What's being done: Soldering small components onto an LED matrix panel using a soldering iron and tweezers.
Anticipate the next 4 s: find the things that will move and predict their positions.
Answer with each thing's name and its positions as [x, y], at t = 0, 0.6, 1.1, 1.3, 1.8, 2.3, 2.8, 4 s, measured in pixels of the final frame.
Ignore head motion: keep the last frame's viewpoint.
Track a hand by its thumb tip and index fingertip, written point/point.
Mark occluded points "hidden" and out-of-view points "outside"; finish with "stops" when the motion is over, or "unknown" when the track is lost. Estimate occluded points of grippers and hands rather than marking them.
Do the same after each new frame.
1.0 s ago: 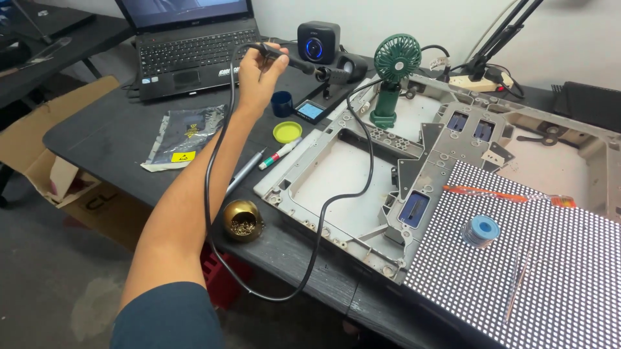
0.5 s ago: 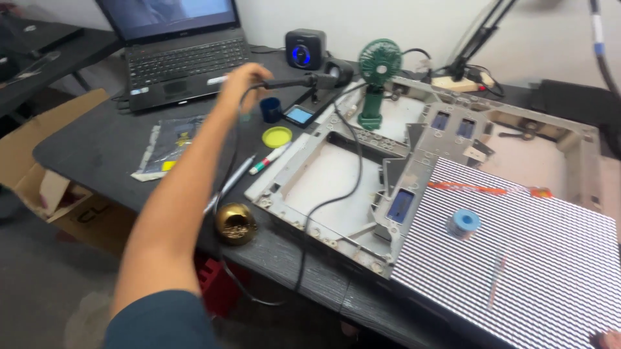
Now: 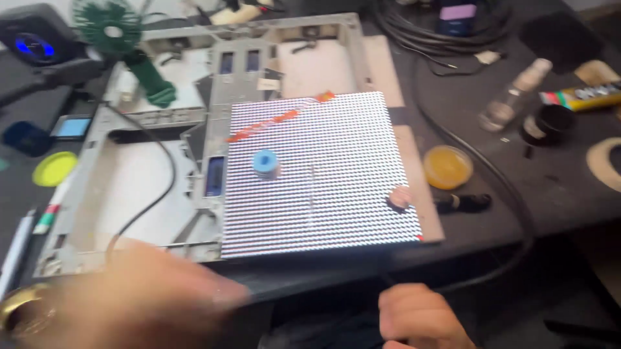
black tweezers: hidden [503, 273] [499, 200] [494, 198] [489, 193] stops
left hand: [287, 257]/[264, 271] [489, 279]/[465, 285] [450, 216]/[440, 215] [436, 209]/[442, 212] [430, 215]/[445, 217] [429, 221]/[436, 222] [433, 222]/[429, 222] [432, 223]/[428, 222]
right hand: [410, 336]/[414, 335] [498, 283]/[506, 268] [486, 209]/[473, 201] [478, 207]/[467, 199] [480, 200]/[461, 196] stops

